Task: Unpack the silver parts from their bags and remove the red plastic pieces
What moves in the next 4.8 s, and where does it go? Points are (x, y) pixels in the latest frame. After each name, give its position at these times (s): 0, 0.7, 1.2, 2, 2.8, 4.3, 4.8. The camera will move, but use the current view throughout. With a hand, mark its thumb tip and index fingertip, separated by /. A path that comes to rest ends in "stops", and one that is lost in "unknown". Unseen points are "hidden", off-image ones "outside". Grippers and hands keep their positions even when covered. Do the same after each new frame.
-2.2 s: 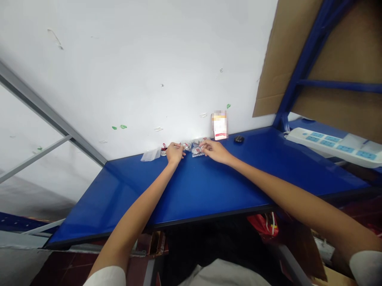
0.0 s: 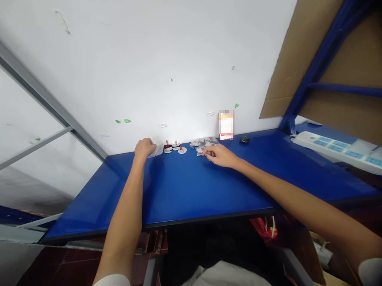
small clear plastic bag: (156, 150) (205, 149) (204, 149) (206, 150) (204, 149) (209, 149) (210, 150)
round silver part with red piece: (182, 150) hidden hidden (183, 149) (200, 149) hidden hidden
left hand: (155, 147)/(153, 147) (206, 147)/(198, 148) (200, 147)/(202, 152) (182, 150)/(182, 150) (199, 146)/(197, 145) (176, 144)/(177, 142) (174, 135)/(173, 137)
right hand: (208, 155)/(203, 157) (202, 157)/(201, 138) (203, 157)/(203, 145) (205, 157)/(204, 149) stops

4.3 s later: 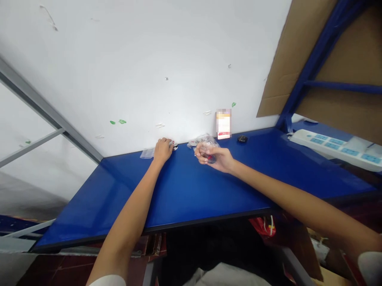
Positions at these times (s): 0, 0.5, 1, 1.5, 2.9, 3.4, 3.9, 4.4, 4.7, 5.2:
small clear plastic bag: (207, 149) (207, 150) (207, 150) (208, 153) (210, 156) (210, 156) (212, 157) (212, 159) (211, 161) (212, 158)
left hand: (173, 145)/(174, 143) (171, 136)/(171, 138) (196, 142)/(195, 141) (202, 151)/(205, 150) (205, 154)/(209, 154) (205, 157)/(209, 156) (210, 160)/(211, 160) (208, 154)/(209, 154) stops
right hand: (207, 155)/(201, 150) (206, 155)/(201, 151) (204, 159)/(197, 155) (205, 156)/(200, 157) (208, 140)/(198, 156) (208, 139)/(201, 156) (208, 140)/(204, 154) (206, 144)/(203, 154) (204, 151)/(202, 154) (207, 145)/(207, 152)

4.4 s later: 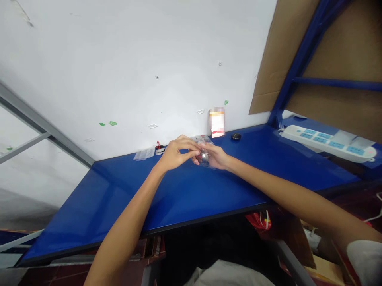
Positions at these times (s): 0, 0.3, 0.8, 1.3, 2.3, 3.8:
small clear plastic bag: (205, 158) (204, 160) (205, 157) (202, 153) (194, 148) (192, 155)
left hand: (201, 153)/(202, 154) (200, 153)/(201, 153) (201, 152)/(202, 156) (197, 144)/(198, 147) (189, 143)/(190, 145) (190, 153)/(191, 142)
right hand: (198, 143)/(196, 154) (196, 151)/(195, 154) (200, 145)/(200, 151) (206, 135)/(197, 142) (195, 146)/(198, 145) (192, 150)/(191, 151)

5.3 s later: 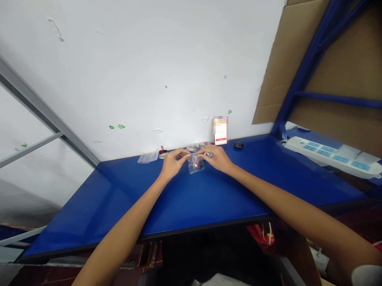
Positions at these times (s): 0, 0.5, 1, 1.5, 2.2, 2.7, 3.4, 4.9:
small clear plastic bag: (196, 163) (193, 160) (197, 165) (195, 168) (202, 170) (196, 169) (197, 168) (195, 165)
left hand: (190, 155)/(190, 155) (187, 160)/(188, 160) (190, 168)/(191, 168) (198, 158)/(199, 154) (211, 164)/(207, 162) (194, 167)/(195, 166) (194, 173)/(192, 176) (191, 166)/(193, 167)
right hand: (198, 156)/(196, 156) (197, 161)/(197, 156) (200, 158)/(200, 159) (203, 144)/(207, 156) (198, 148)/(209, 160) (200, 179)/(198, 173) (198, 173)/(194, 170) (199, 165)/(196, 163)

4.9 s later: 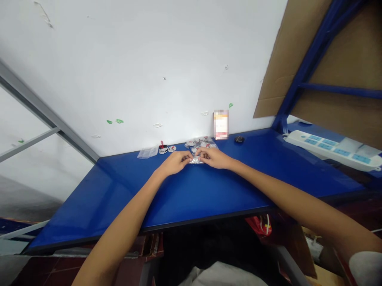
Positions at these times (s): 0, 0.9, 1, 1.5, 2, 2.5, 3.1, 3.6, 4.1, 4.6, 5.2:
small clear plastic bag: (195, 159) (194, 155) (191, 154) (185, 152) (191, 152) (190, 152) (190, 152) (190, 152) (190, 152) (190, 152) hidden
small clear plastic bag: hidden hidden hidden (147, 152) (147, 152) (147, 152) (147, 152) (154, 150) (151, 145) (183, 137) (192, 146)
left hand: (191, 160)/(194, 161) (189, 154)/(191, 155) (188, 152)/(188, 153) (181, 151)/(179, 151) (187, 151)/(185, 154) (173, 145)/(174, 146) (174, 150)/(176, 151) (156, 157)/(154, 148) (145, 144)/(147, 143) (180, 144)/(175, 137) (187, 145)/(189, 148)
right hand: (199, 159)/(196, 157) (199, 152)/(197, 155) (200, 152)/(197, 152) (197, 155)/(195, 152) (197, 154)/(196, 151) (197, 153)/(197, 150) (199, 152)/(197, 154) (198, 154)/(197, 157) (198, 155)/(197, 158) (194, 153)/(192, 142) (197, 148)/(197, 148)

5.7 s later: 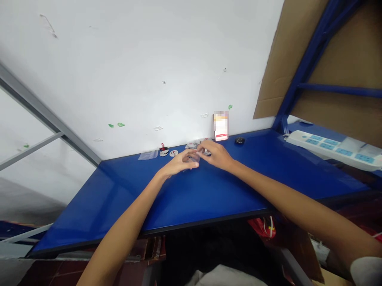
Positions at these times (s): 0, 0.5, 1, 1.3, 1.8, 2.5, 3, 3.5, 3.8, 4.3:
round silver part with red piece: (174, 153) (174, 153) (174, 153) (174, 153) (174, 153) (174, 153) (172, 155) (172, 155) (174, 149) (187, 151)
small clear plastic bag: (193, 156) (197, 159) (194, 159) (193, 158) (192, 156) (162, 147) (156, 145) (162, 148) (166, 149) (181, 153)
left hand: (199, 165)/(200, 154) (205, 171)/(199, 151) (196, 166)/(196, 157) (195, 166)/(196, 154) (193, 163)/(194, 154) (165, 153)/(160, 149) (159, 150)/(154, 146) (163, 154)/(159, 149) (168, 154)/(166, 149) (182, 160)/(182, 151)
right hand: (200, 153)/(197, 153) (199, 154)/(197, 156) (201, 154)/(198, 158) (202, 154)/(196, 157) (206, 158)/(193, 160) (185, 157)/(181, 157) (176, 152)/(174, 153) (173, 155)/(174, 155) (178, 150)/(177, 151) (187, 150)/(187, 150)

